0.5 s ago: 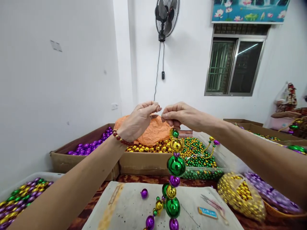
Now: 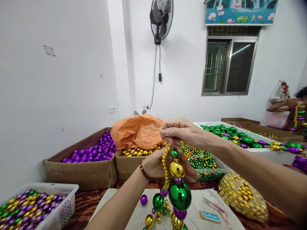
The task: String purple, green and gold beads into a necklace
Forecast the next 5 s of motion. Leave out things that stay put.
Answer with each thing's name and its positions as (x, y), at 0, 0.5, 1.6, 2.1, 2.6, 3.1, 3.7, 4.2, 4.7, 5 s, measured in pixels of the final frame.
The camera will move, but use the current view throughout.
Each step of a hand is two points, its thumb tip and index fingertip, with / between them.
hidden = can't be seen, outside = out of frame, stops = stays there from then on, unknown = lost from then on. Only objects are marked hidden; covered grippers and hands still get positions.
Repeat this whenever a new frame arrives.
purple, green and gold bead necklace: (176, 192) (184, 200) (170, 175) (198, 145) (207, 193) (194, 217) outside outside outside outside
left hand: (173, 149)/(188, 161) (193, 163)/(194, 160) (196, 74)/(197, 83) (195, 54)/(196, 53) unknown
right hand: (162, 134)/(163, 140) (180, 148)/(185, 154) (187, 65)/(189, 69) (193, 23)/(189, 39) (193, 64)/(193, 72) (188, 132)/(192, 141) (173, 171)/(175, 177) (178, 188)/(175, 195) (173, 225)/(165, 220) outside

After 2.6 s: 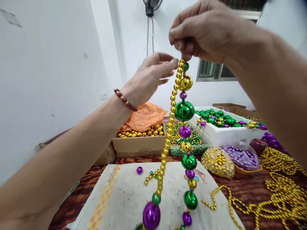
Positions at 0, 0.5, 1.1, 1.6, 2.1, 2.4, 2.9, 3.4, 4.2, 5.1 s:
purple, green and gold bead necklace: (180, 150) (170, 166) (163, 187) (156, 195) (154, 212) (158, 216) (162, 216) (162, 214) (166, 211) (165, 214)
right hand: (173, 38)/(173, 46) (171, 109)/(174, 116) (161, 144)/(162, 148) (164, 157)/(161, 161) (161, 182)/(154, 180) (155, 202)/(151, 203) (155, 187)/(156, 202) (158, 187)/(156, 194) (157, 183)/(154, 189) (159, 209)/(155, 213)

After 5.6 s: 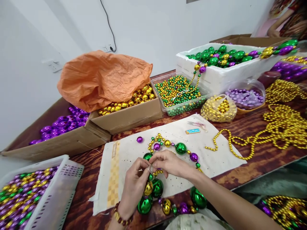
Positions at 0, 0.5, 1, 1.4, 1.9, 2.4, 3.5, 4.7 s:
purple, green and gold bead necklace: (170, 180) (172, 180) (170, 181) (170, 179) (169, 180) (171, 180) (169, 181) (164, 182)
left hand: (151, 167)/(150, 172) (150, 170)/(152, 170) (146, 167)/(145, 166) (144, 165)/(143, 168) (159, 168)/(158, 165) (157, 167)/(155, 164) (152, 173)/(148, 174) (138, 171)/(138, 172)
right hand: (154, 166)/(147, 166) (154, 167)/(151, 168) (174, 160)/(174, 160) (169, 164)/(170, 165) (165, 178)/(165, 177) (169, 171)/(170, 172) (160, 175)/(158, 179) (170, 163)/(169, 165)

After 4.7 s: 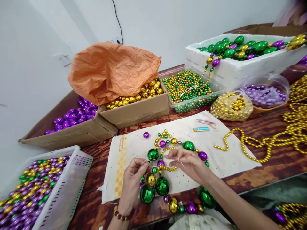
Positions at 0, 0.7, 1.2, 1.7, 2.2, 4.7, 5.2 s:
purple, green and gold bead necklace: (174, 178) (174, 177) (175, 170) (175, 174) (176, 176) (172, 175) (176, 176)
pink thread snips: (206, 123) (206, 123) (206, 123) (205, 119) hidden (212, 121) (213, 124)
left hand: (147, 164)/(146, 165) (157, 167)/(155, 170) (163, 161)/(160, 164) (159, 156)/(156, 158) (157, 158)/(155, 159) unknown
right hand: (179, 159)/(179, 161) (164, 157)/(165, 160) (181, 139)/(181, 140) (206, 120)/(206, 119) unknown

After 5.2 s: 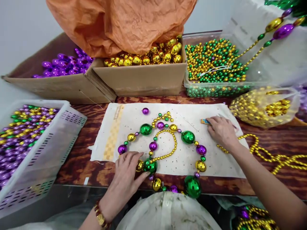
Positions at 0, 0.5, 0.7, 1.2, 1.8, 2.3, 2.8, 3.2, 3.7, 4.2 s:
purple, green and gold bead necklace: (163, 158) (161, 160) (160, 161) (157, 159) (157, 162) (157, 163) (157, 163) (157, 164) (154, 152) (148, 155)
blue and orange lighter: (207, 122) (171, 136) (150, 145) hidden hidden hidden hidden hidden (208, 106) (206, 109)
left hand: (147, 170)/(145, 155) (143, 171)/(144, 160) (135, 169)/(135, 157) (111, 158)/(107, 146) (111, 157)/(108, 147) (112, 158)/(110, 148) (112, 158)/(110, 148) (112, 158)/(110, 148) (105, 142)/(98, 133) (96, 134)/(94, 126)
right hand: (209, 125)/(207, 120) (175, 137)/(169, 137) (152, 148)/(148, 149) (123, 141)/(129, 148) (119, 143)/(128, 144) (121, 141)/(129, 142) (121, 144)/(130, 144) (120, 147)/(129, 144) (208, 105)/(209, 104) (155, 130)/(152, 122)

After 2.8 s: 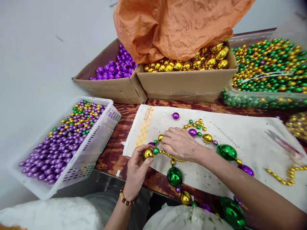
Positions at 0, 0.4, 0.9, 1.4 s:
purple, green and gold bead necklace: (187, 171) (187, 172) (184, 159) (177, 160)
blue and orange lighter: hidden hidden (262, 118) (274, 123)
left hand: (152, 158)/(150, 147) (152, 157)/(150, 147) (148, 141)/(141, 131) (143, 133)/(140, 124)
right hand: (161, 146)/(166, 146) (160, 148)/(166, 146) (259, 116)/(258, 115) (194, 137)/(190, 127)

